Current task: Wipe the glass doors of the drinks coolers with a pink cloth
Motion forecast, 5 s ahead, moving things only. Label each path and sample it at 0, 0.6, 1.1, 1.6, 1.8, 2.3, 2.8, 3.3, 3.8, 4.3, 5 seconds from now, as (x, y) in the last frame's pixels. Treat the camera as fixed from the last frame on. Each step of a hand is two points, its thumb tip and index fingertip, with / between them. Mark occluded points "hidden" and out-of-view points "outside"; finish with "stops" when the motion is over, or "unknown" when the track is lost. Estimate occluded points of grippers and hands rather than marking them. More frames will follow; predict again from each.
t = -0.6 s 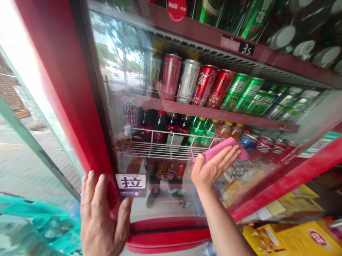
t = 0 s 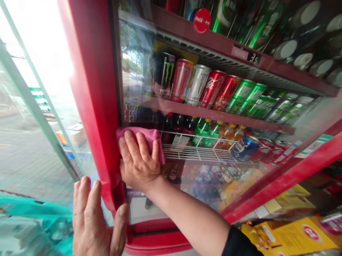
pink cloth: (141, 144) (175, 142) (168, 38) (141, 152) (143, 103) (165, 116) outside (199, 131) (232, 90) (265, 75) (287, 86)
left hand: (125, 203)/(96, 185) (191, 182)/(176, 145) (184, 74)/(160, 3) (151, 159)/(141, 145) (161, 121)/(144, 86) (174, 130)/(178, 103) (217, 46)/outside (199, 142)/(214, 122) (229, 115)/(247, 78) (256, 103)/(286, 61) (267, 113)/(309, 87)
right hand: (121, 161)/(117, 140) (172, 163)/(171, 147) (193, 53)/(174, 35) (184, 192)/(176, 194) (195, 182)/(188, 181) (220, 154)/(221, 139) (218, 140)/(227, 120) (230, 146)/(235, 130) (238, 146)/(246, 129) (257, 146)/(266, 133) (279, 153)/(282, 146)

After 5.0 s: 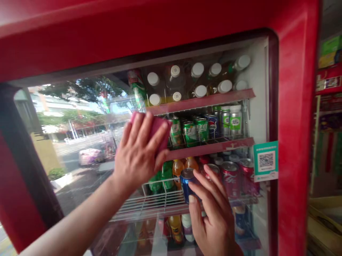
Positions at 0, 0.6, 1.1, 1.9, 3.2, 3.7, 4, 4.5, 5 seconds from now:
pink cloth: (151, 132) (190, 157) (229, 113) (264, 97) (254, 87) (116, 124) (197, 92) (86, 126) (73, 93)
left hand: (167, 153)/(167, 126) (205, 181)/(224, 161) (248, 141)/(263, 106) (267, 118)/(302, 80) unknown
right hand: (196, 198)/(189, 188) (235, 203)/(224, 194) (263, 212)/(251, 205) (275, 191)/(266, 182) (229, 105)/(250, 64) (107, 143)/(96, 115) (181, 107)/(190, 75) (89, 145)/(71, 120) (66, 108)/(64, 78)

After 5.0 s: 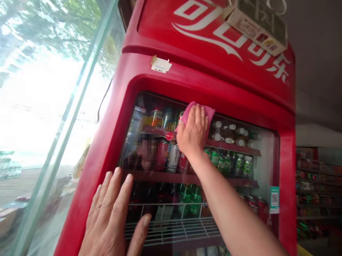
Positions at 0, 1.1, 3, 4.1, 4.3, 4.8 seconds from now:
pink cloth: (196, 118) (137, 191) (273, 222) (177, 210) (159, 213) (133, 225)
left hand: (141, 212)/(131, 177) outside/(98, 233) outside/(205, 223) outside outside outside
right hand: (182, 123)/(192, 107) (117, 213)/(120, 183) (261, 237)/(275, 220) (155, 231)/(177, 207) (136, 236)/(157, 209) outside/(108, 235)

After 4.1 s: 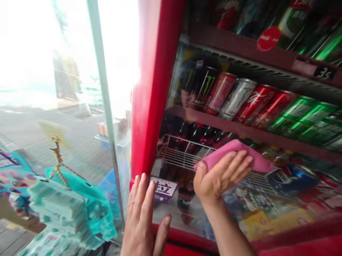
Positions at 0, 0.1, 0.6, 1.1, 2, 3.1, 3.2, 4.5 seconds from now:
pink cloth: (232, 156) (210, 152) (180, 151) (330, 171) outside (226, 75) (236, 75) outside
left hand: (160, 210)/(153, 185) (153, 212)/(144, 187) (169, 206)/(158, 181) (242, 209)/(252, 186) (222, 179)/(229, 154) (220, 157)/(236, 119) (224, 158)/(243, 120) (281, 150)/outside
right hand: (200, 163)/(234, 154) (184, 160)/(209, 148) (165, 167)/(161, 150) (289, 176)/(320, 161) (308, 140)/outside (207, 107)/(199, 70) (215, 107)/(212, 66) outside

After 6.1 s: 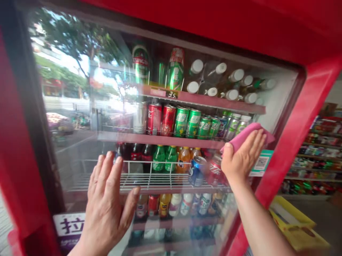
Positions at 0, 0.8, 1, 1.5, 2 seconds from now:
pink cloth: (247, 139) (157, 160) (112, 170) (41, 56) (62, 143)
left hand: (134, 186)/(119, 160) (92, 219)/(71, 193) (77, 218)/(56, 191) (12, 197)/outside (5, 228)/outside
right hand: (226, 144)/(257, 130) (135, 175)/(153, 154) (87, 190)/(92, 165) outside/(20, 37) (43, 161)/(23, 136)

